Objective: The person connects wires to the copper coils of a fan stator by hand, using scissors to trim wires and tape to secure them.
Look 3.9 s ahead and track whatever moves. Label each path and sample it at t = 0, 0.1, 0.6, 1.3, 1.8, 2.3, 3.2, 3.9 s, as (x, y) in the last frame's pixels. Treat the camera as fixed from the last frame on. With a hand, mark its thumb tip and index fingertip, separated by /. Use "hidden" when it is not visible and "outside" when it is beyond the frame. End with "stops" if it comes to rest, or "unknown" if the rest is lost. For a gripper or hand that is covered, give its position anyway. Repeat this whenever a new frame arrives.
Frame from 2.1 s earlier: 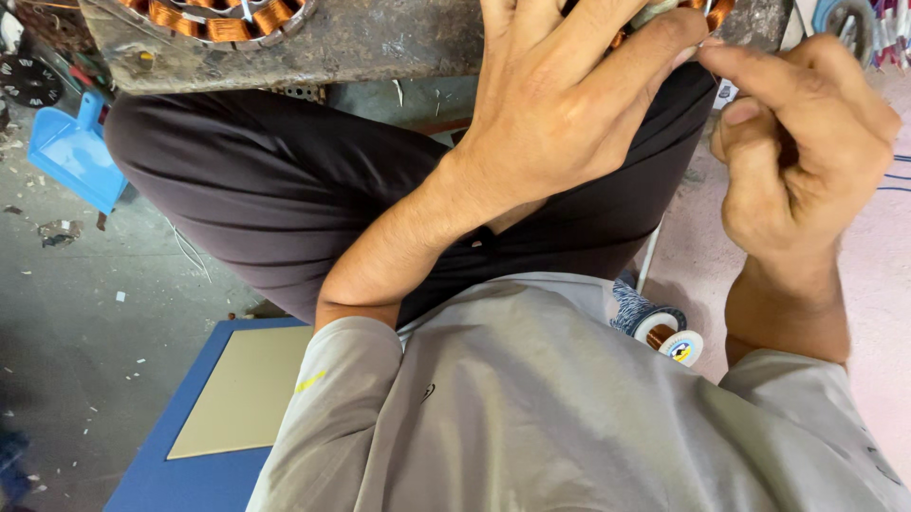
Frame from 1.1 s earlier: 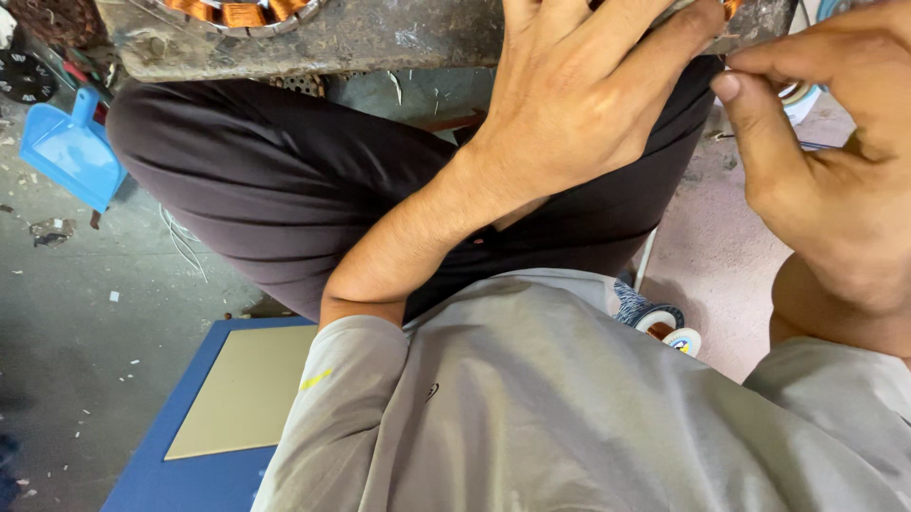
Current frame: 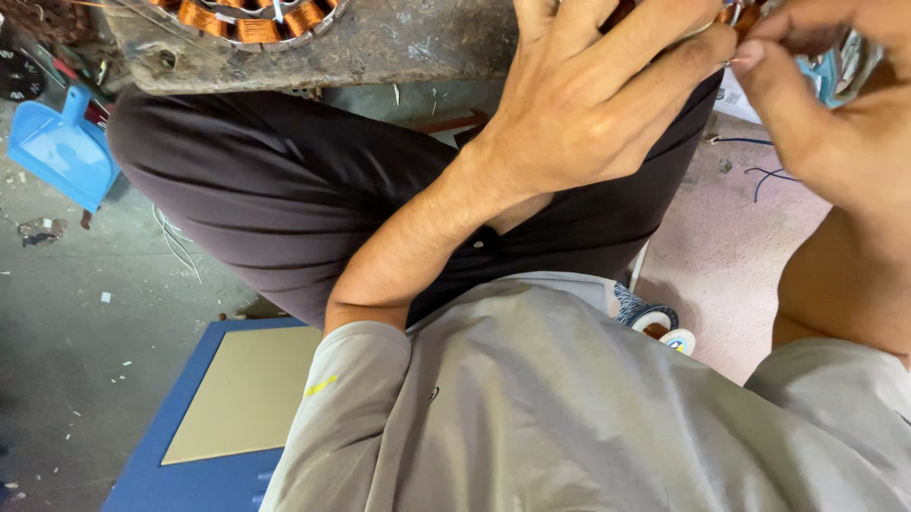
copper-coil fan stator with lead wires: (697, 10) (694, 8) (689, 6) (689, 6) outside outside outside outside
left hand: (686, 66)/(720, 27) (682, 69)/(717, 29) (668, 76)/(719, 31) (681, 76)/(721, 34) (690, 65)/(723, 27) (692, 69)/(721, 28) (695, 72)/(712, 41) (703, 70)/(711, 46)
right hand: (736, 72)/(759, 52) (729, 98)/(751, 79) (735, 100)/(755, 88) (744, 74)/(763, 60) (740, 85)/(755, 69) (745, 96)/(764, 80) (737, 74)/(757, 61) (737, 84)/(761, 70)

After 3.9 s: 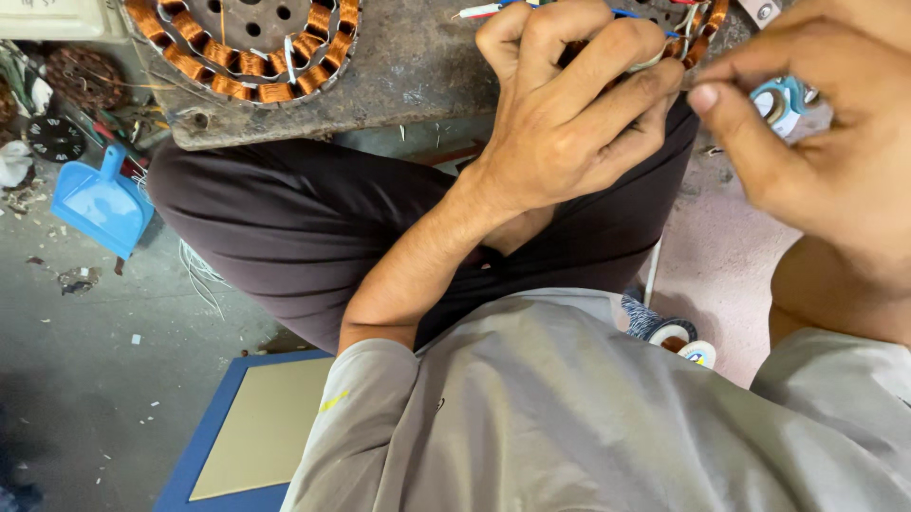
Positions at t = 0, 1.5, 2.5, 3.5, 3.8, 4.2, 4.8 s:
copper-coil fan stator with lead wires: (652, 17) (650, 22) (651, 28) (651, 24) (657, 25) (666, 14) outside
blue-handled scissors: (772, 57) (772, 57) (772, 57) (772, 57) (772, 57) (787, 27) (836, 47)
left hand: (665, 94)/(667, 74) (677, 100)/(677, 68) (669, 99)/(679, 70) (675, 100)/(681, 66) (665, 103)/(688, 71) (690, 88)/(689, 68) (727, 85)/(731, 68)
right hand: (699, 104)/(718, 92) (702, 107)/(720, 95) (710, 99)/(725, 98) (717, 100)/(729, 87) (743, 89)/(757, 62) (814, 77)/(837, 43) (797, 124)/(838, 90)

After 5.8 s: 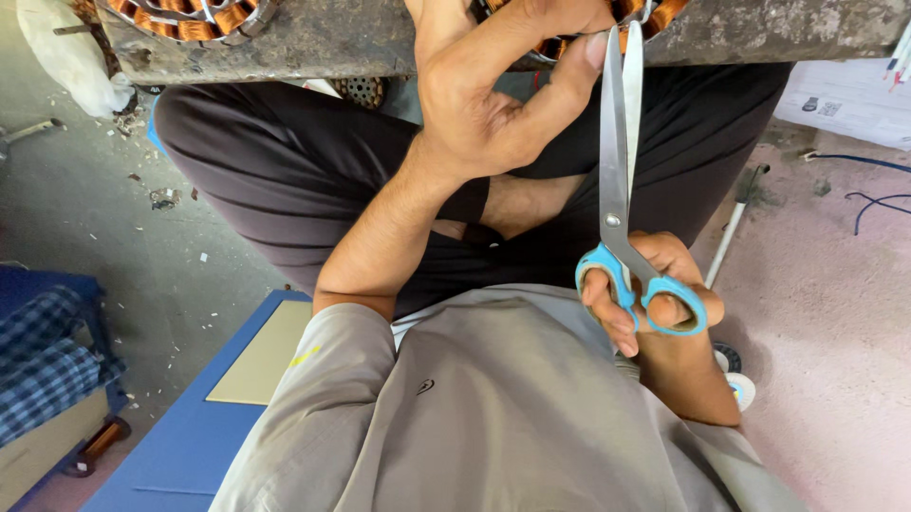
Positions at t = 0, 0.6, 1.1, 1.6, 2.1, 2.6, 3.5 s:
copper-coil fan stator with lead wires: (598, 11) (565, 12) outside outside outside outside outside
blue-handled scissors: (615, 225) (664, 233) outside outside stops
left hand: (602, 37)/(604, 23) (579, 32)/(576, 22) (537, 47)/(510, 33) (524, 50)/(501, 29) (524, 53)/(508, 13) (535, 55)/(515, 6) (537, 56)/(522, 11)
right hand: (673, 311)/(592, 296) (698, 321)/(619, 284) (763, 65)/(790, 15) (502, 19)/(494, 27) (590, 54)/(595, 23) (570, 20)/(589, 10) (591, 36)/(604, 39)

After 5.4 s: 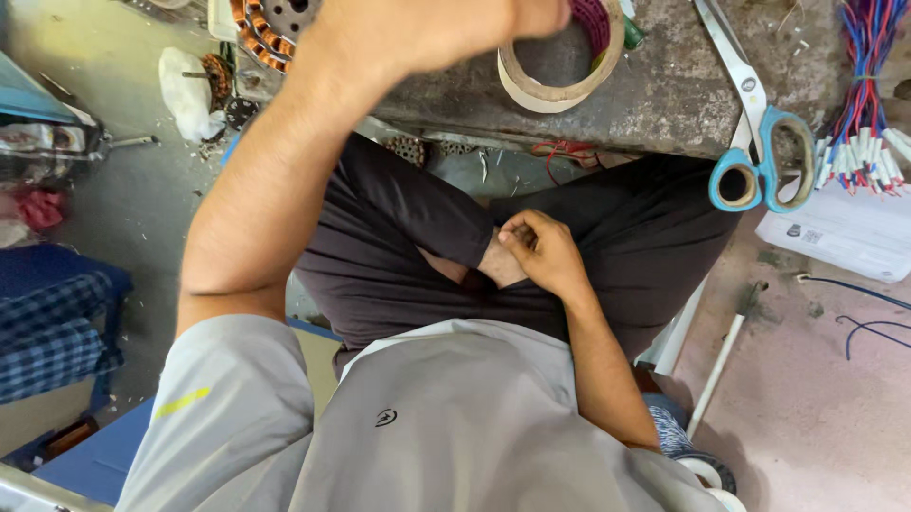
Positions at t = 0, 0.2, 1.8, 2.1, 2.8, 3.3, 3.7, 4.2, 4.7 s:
copper-coil fan stator: (278, 21) (278, 21) hidden (324, 44) (557, 23) (484, 28) stops
red, blue and black lead wire set: hidden hidden hidden hidden hidden hidden hidden (856, 171) outside
right hand: (499, 232)/(504, 227) (499, 229)/(503, 226) (494, 225)/(498, 220) (492, 230)/(496, 224) (486, 229)/(489, 224) (630, 249)/(643, 237) (875, 183)/(885, 173) (889, 191)/(878, 212) (906, 405)/(888, 400)

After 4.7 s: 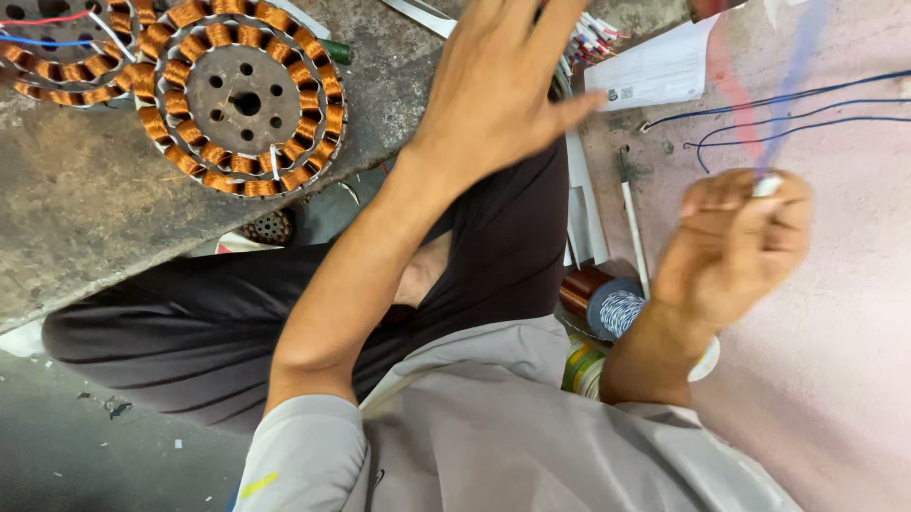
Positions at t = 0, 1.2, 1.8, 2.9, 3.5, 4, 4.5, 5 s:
copper-coil fan stator: (245, 102) (245, 102) (245, 102) (401, 60) (398, 58) (401, 62) (404, 76) (397, 71)
red, blue and black lead wire set: (762, 164) (409, 252) (427, 292) (336, 145) (375, 139) (380, 142) (380, 143) (389, 143)
left hand: (598, 99)/outside (449, 259)/(420, 255) (436, 279)/(426, 272) (349, 132)/(315, 122) (361, 125)/(341, 116) (374, 129)/(355, 127) (376, 131)/(359, 124) (377, 146)/(357, 126)
right hand: (764, 206)/(752, 207) (440, 231)/(452, 231) (444, 248)/(455, 242) (451, 118)/(436, 97) (470, 114)/(455, 98) (451, 115)/(440, 100) (453, 105)/(439, 91) (453, 92)/(436, 79)

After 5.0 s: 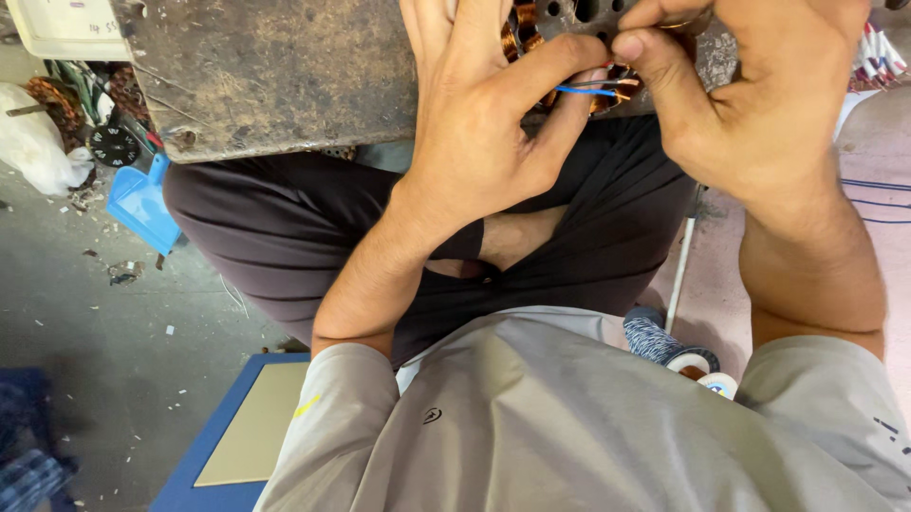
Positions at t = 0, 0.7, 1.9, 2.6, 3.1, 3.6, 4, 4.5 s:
copper-coil fan stator: (591, 20) (568, 23) (575, 66) (569, 59) (565, 52) (554, 58) (550, 52) (556, 45)
red, blue and black lead wire set: (584, 85) (562, 95) (561, 98) (554, 104) (550, 107) (541, 99) (535, 99) (534, 97)
left hand: (586, 81)/(597, 48) (576, 79)/(568, 52) (565, 80)/(562, 51) (560, 80)/(556, 48) (560, 77)/(549, 54) (557, 87)/(553, 64) (558, 77)/(545, 54) (561, 78)/(544, 57)
right hand: (661, 56)/(658, 35) (643, 37)/(632, 14) (647, 97)/(644, 87) (635, 96)/(634, 86) (630, 102)/(626, 92) (628, 62)/(626, 52) (629, 67)/(627, 56) (624, 81)/(622, 74)

